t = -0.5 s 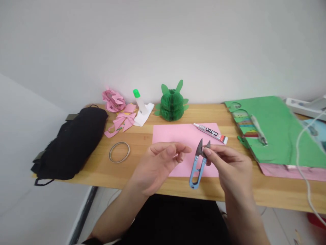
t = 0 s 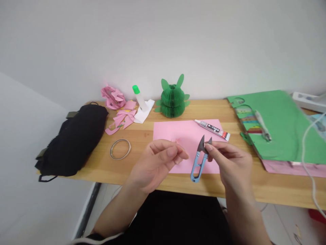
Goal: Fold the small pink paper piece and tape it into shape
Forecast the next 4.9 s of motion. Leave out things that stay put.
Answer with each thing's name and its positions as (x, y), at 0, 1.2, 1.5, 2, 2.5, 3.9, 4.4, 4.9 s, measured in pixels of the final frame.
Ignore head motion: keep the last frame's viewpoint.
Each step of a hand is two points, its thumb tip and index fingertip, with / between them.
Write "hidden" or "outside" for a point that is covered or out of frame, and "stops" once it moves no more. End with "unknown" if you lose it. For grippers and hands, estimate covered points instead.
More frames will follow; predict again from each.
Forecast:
light blue thread snips: (200, 159) (196, 153) (196, 153) (196, 153) (196, 154) (196, 153) (195, 153) (202, 156)
left hand: (182, 149)/(182, 154) (135, 118)/(134, 115) (136, 118)/(134, 115) (137, 118)/(135, 117) (137, 118)/(135, 116) (138, 127)/(140, 124) (137, 125)/(139, 123) (127, 151)/(123, 156)
right hand: (204, 146)/(208, 144) (200, 139)/(200, 142) (200, 139)/(200, 142) (199, 140)/(199, 143) (200, 140)/(199, 143) (199, 140)/(199, 143) (199, 140)/(198, 143) (203, 140)/(200, 142)

